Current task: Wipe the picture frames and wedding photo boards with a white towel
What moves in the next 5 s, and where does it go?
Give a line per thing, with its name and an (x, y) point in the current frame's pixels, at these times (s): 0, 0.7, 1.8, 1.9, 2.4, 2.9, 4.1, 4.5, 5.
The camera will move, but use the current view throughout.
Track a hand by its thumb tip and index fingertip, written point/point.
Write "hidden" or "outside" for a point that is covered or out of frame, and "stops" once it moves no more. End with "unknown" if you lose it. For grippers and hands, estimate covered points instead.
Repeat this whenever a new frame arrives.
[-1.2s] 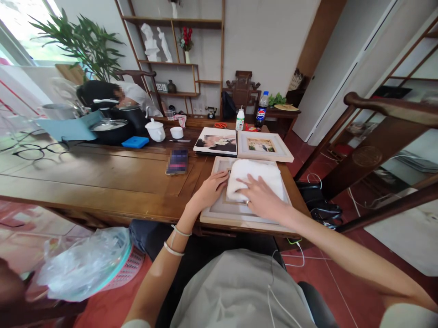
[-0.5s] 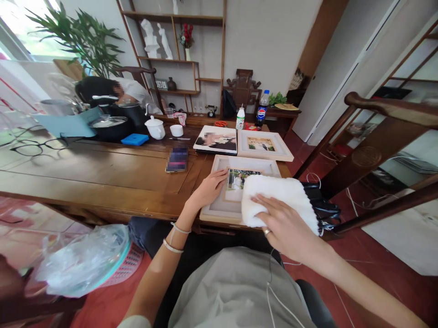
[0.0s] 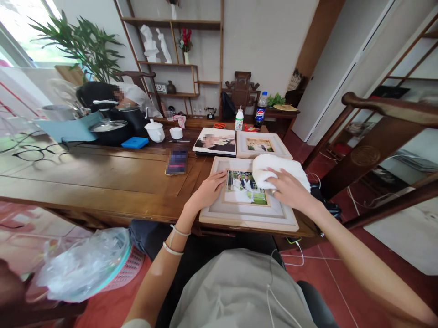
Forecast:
white towel: (279, 173) (286, 207) (235, 160) (242, 160) (280, 167) (274, 203) (267, 204) (282, 173) (267, 184)
left hand: (223, 182)/(231, 176) (224, 182)/(231, 176) (224, 182)/(233, 178) (224, 182)/(232, 177) (224, 182)/(231, 176) (224, 182)/(231, 176) (223, 182)/(231, 176) (213, 186)/(231, 176) (214, 186)/(231, 176)
right hand: (276, 189)/(264, 184) (282, 233)/(263, 223) (242, 172)/(225, 170) (248, 172)/(230, 170) (284, 180)/(266, 176) (271, 226)/(249, 211) (264, 232)/(243, 222) (287, 191)/(268, 182) (269, 205)/(248, 200)

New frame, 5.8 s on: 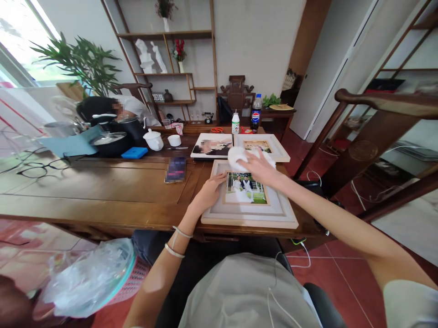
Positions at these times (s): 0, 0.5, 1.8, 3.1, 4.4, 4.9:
white towel: (249, 159) (251, 205) (300, 194) (242, 180) (252, 222) (307, 173)
left hand: (214, 188)/(230, 177) (225, 183)/(230, 176) (223, 184)/(229, 176) (209, 177)/(214, 168) (212, 178)/(217, 178) (216, 186)/(215, 182)
right hand: (258, 170)/(238, 163) (252, 224)/(230, 222) (318, 183)/(299, 189) (231, 201)/(220, 187) (292, 234)/(265, 246) (334, 200)/(322, 203)

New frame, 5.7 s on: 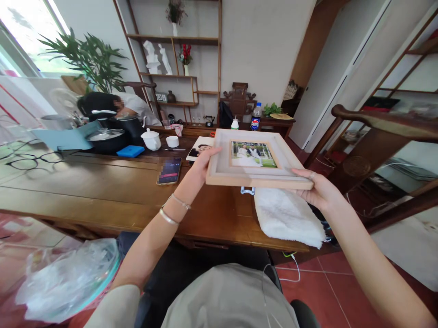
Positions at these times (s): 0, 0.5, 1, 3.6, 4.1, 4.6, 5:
white towel: (287, 215) (287, 215) (287, 215) (287, 215) (287, 215) (304, 185) (264, 193)
wooden frame with green garden wedding photo: (253, 156) (279, 147) (288, 141) (254, 152) stops
wooden frame with golden-toned wedding photo: (252, 156) (252, 156) (256, 151) hidden (219, 199) (229, 196) (231, 197)
left hand: (222, 148)/(227, 147) (247, 164)/(246, 163) (252, 157)/(248, 159) unknown
right hand: (293, 169)/(287, 164) (308, 161)/(305, 154) (317, 156)/(315, 149) (275, 156)/(279, 151) (283, 237)/(273, 228) (310, 207)/(303, 195) (271, 215)/(253, 208)

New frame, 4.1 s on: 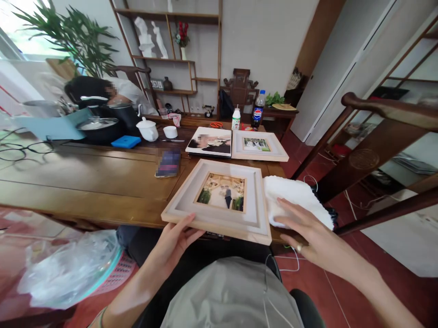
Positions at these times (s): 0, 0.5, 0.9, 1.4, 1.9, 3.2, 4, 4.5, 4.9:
white towel: (296, 201) (313, 179) (270, 187) (269, 187) (268, 178) (257, 192) (261, 191) (265, 160) (245, 205)
wooden frame with golden-toned wedding photo: (222, 193) (233, 190) (236, 191) stops
left hand: (193, 217)/(193, 207) (209, 214)/(213, 210) (209, 204)/(212, 209) (207, 195)/(213, 179) (205, 195)/(215, 180) (210, 187)/(217, 180) (213, 182)/(221, 173) (214, 181)/(221, 175) (214, 178)/(220, 174)
right hand: (290, 232)/(278, 223) (318, 202)/(311, 190) (276, 210)/(257, 202) (273, 208)/(258, 204) (275, 199)/(262, 186) (260, 209)/(244, 204) (268, 212)/(249, 206) (268, 178)/(254, 168) (253, 226)/(231, 218)

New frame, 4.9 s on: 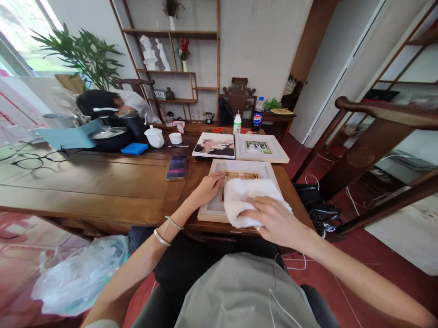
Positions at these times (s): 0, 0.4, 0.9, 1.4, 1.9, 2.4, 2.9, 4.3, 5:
white towel: (253, 200) (264, 163) (239, 199) (276, 189) (230, 162) (273, 168) (267, 193) (267, 194) (263, 165)
left hand: (221, 179)/(226, 175) (220, 179)/(227, 176) (220, 179)/(227, 176) (221, 181)/(227, 177) (222, 181)/(228, 179) (220, 182)/(227, 177) (213, 184)/(226, 177) (213, 184)/(226, 175) (222, 182)/(227, 176)
right hand: (261, 220)/(241, 214) (266, 180)/(250, 172) (227, 218)/(217, 210) (288, 204)/(265, 193) (235, 172)/(222, 169) (278, 180)/(261, 176) (275, 212)/(252, 203) (265, 211)/(247, 204) (263, 177)/(249, 171)

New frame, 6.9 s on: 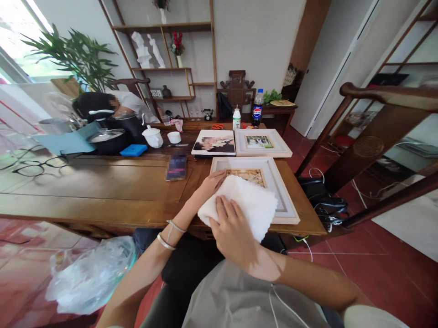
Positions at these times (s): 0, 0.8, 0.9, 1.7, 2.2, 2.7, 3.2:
white towel: (241, 206) (269, 157) (268, 157) (271, 158) (264, 205) (264, 157) (248, 206)
right hand: (216, 222)/(213, 215) (274, 172)/(258, 164) (270, 170)/(256, 163) (271, 171)/(257, 158) (266, 226)/(243, 219) (259, 170)/(247, 161) (253, 233)/(227, 223)

